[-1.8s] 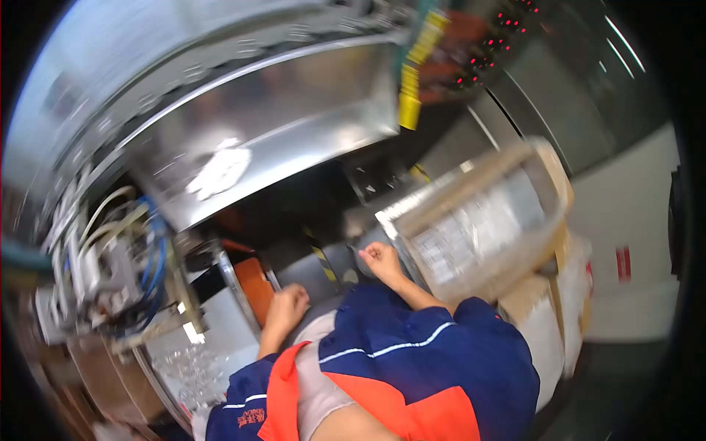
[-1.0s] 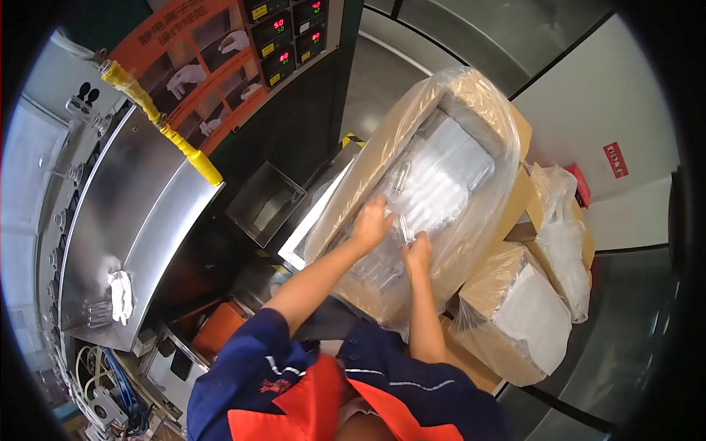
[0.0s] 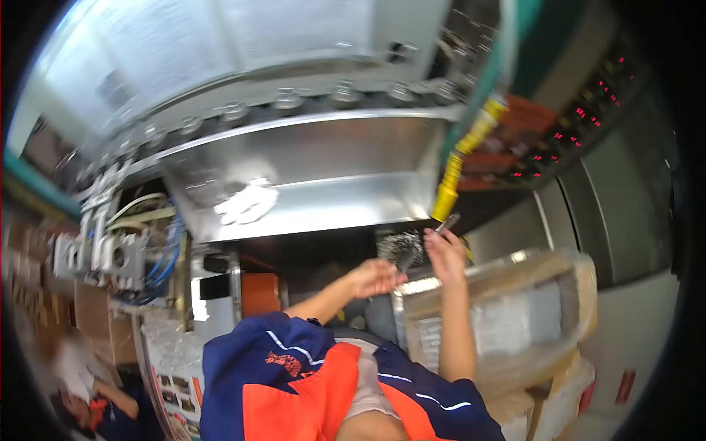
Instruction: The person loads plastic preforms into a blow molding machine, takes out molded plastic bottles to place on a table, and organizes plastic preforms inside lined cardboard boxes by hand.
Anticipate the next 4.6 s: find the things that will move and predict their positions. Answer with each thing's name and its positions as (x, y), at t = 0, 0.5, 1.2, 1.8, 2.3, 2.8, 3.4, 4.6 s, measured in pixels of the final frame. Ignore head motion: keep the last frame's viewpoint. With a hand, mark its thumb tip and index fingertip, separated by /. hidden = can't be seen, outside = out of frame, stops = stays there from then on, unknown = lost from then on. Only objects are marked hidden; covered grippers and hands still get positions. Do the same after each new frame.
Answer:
clear plastic preform: (406, 261) (194, 144) (223, 90) stops
clear plastic preform: (446, 226) (346, 149) (282, 75) stops
clear rectangular plastic bottle: hidden (131, 124) (131, 124) (132, 123) (129, 101) (181, 138) (224, 174) (217, 190)
left hand: (394, 267)/(394, 268) (219, 145)/(194, 147) (216, 134)/(196, 134) (216, 263)/(210, 269) (220, 246)/(215, 253) (165, 184)/(159, 195) (233, 217)/(227, 223) (234, 219)/(229, 223)
right hand: (434, 238)/(438, 229) (320, 162)/(335, 136) (277, 149)/(274, 142) (142, 147)/(150, 112) (138, 128)/(146, 98) (192, 188)/(198, 145) (271, 160)/(263, 145) (264, 163)/(261, 175)

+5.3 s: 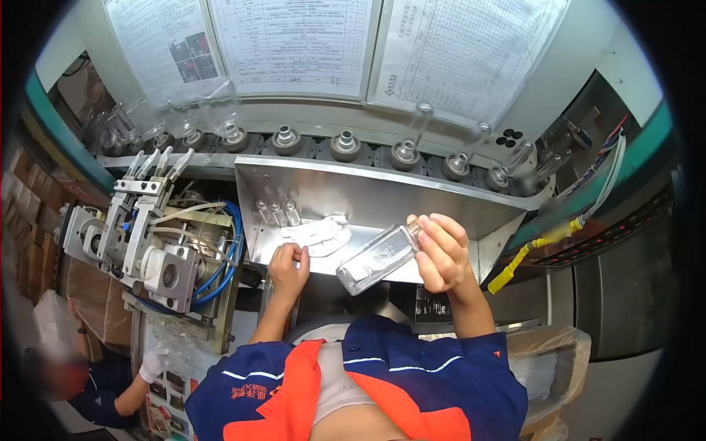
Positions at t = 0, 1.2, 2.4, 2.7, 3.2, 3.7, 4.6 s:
clear rectangular plastic bottle: (378, 259) (370, 255) (248, 331) (189, 370) (153, 366) (164, 358) (164, 357)
clear rectangular plastic bottle: (223, 106) (278, 106) (83, 345) (126, 389) (158, 395) (156, 370) (157, 368)
left hand: (305, 249)/(298, 252) (291, 134)/(253, 116) (124, 362)/(93, 361) (144, 410)/(134, 415) (152, 397)/(147, 394) (148, 370)/(144, 364) (193, 362)/(182, 351)
right hand: (417, 233)/(421, 255) (406, 222)/(421, 246) (259, 342)/(251, 329) (179, 379)/(165, 375) (143, 370)/(137, 371) (153, 357)/(149, 359) (183, 335)/(179, 341)

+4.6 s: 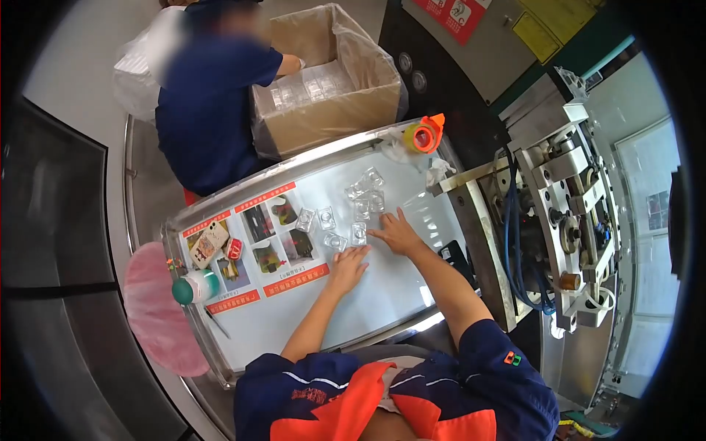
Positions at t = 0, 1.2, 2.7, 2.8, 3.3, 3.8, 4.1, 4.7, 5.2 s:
clear plastic preform: hidden hidden hidden hidden hidden (515, 412) (591, 375) (636, 322) hidden
clear plastic preform: hidden hidden hidden outside outside (530, 416) (555, 412) (625, 346) hidden
left hand: (366, 266)/(368, 245) (423, 319)/(408, 326) (454, 428)/(460, 427) (454, 428)/(460, 427) (484, 438)/(488, 434) (512, 400)/(508, 404) (572, 384)/(575, 376) (623, 327)/(634, 313) unknown
right hand: (385, 234)/(369, 231) (497, 389)/(498, 386) outside outside outside (528, 417)/(530, 414) (556, 408)/(563, 405) (618, 352)/(621, 356) unknown

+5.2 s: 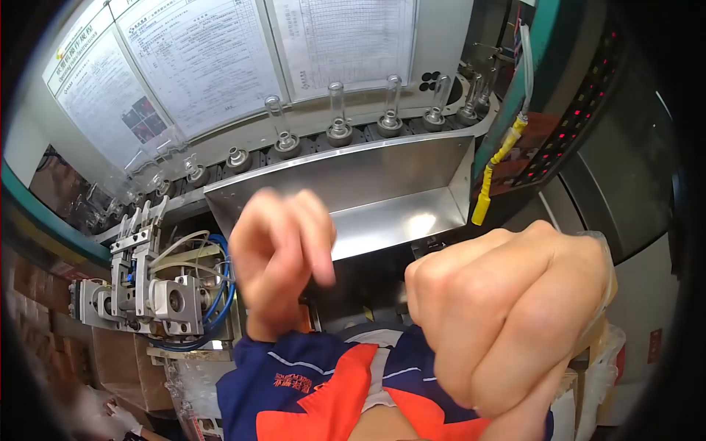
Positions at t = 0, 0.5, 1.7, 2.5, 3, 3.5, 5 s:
clear rectangular plastic bottle: hidden hidden hidden (272, 119) (273, 111) (312, 113) (203, 397)
clear rectangular plastic bottle: hidden hidden hidden (217, 138) (217, 138) (224, 132) (205, 421)

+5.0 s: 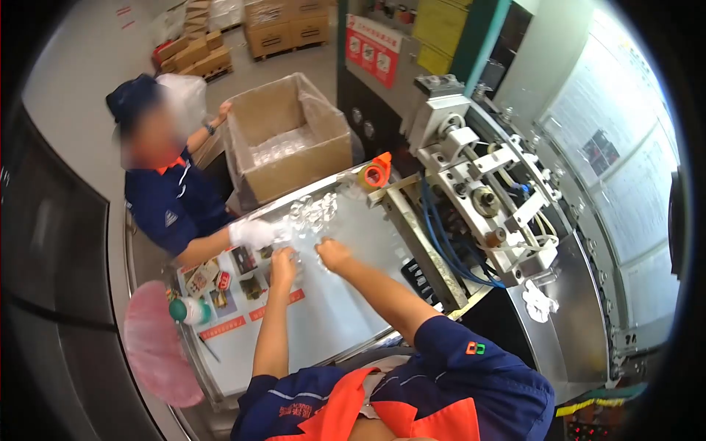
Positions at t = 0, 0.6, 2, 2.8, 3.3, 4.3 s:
clear rectangular plastic bottle: (591, 199) (591, 199) (621, 244) (344, 297) (325, 263) hidden
clear rectangular plastic bottle: (572, 166) (572, 166) (590, 147) (279, 301) (300, 268) hidden
left hand: (291, 259)/(292, 252) (324, 235)/(320, 234) (584, 171)/(580, 140) (282, 299)/(280, 294) (302, 282)/(303, 274) (519, 396)/(516, 400)
right hand: (324, 253)/(320, 251) (348, 365)/(344, 358) (606, 240)/(625, 232) (351, 300)/(349, 294) (326, 280)/(324, 275) (516, 420)/(519, 417)

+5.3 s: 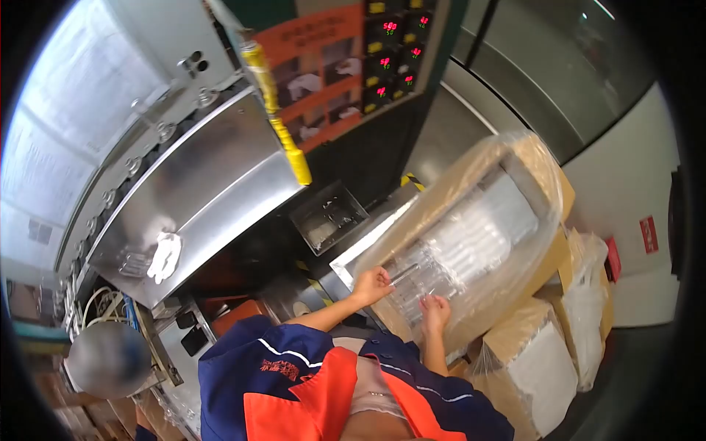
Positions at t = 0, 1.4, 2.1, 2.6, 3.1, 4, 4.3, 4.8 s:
clear plastic preform: (403, 273) (105, 180) (146, 116) stops
clear plastic preform: (426, 293) (140, 138) (189, 80) stops
clear plastic preform: hidden hidden hidden hidden (404, 275) (259, 238) (112, 254) (92, 189)
clear plastic preform: hidden hidden hidden hidden (416, 292) (330, 195) (323, 199) (125, 164)
left hand: (391, 287)/(386, 278) (101, 197)/(84, 200) (329, 291)/(325, 285) (404, 292)/(402, 278) (406, 291)/(401, 279) (256, 263)/(260, 257) (127, 254)/(115, 254) (104, 199)/(87, 203)
right hand: (428, 296)/(433, 295) (125, 166)/(127, 149) (387, 304)/(389, 304) (402, 298)/(414, 300) (404, 293)/(407, 298) (325, 209)/(325, 202) (315, 212)/(315, 202) (124, 183)/(115, 160)

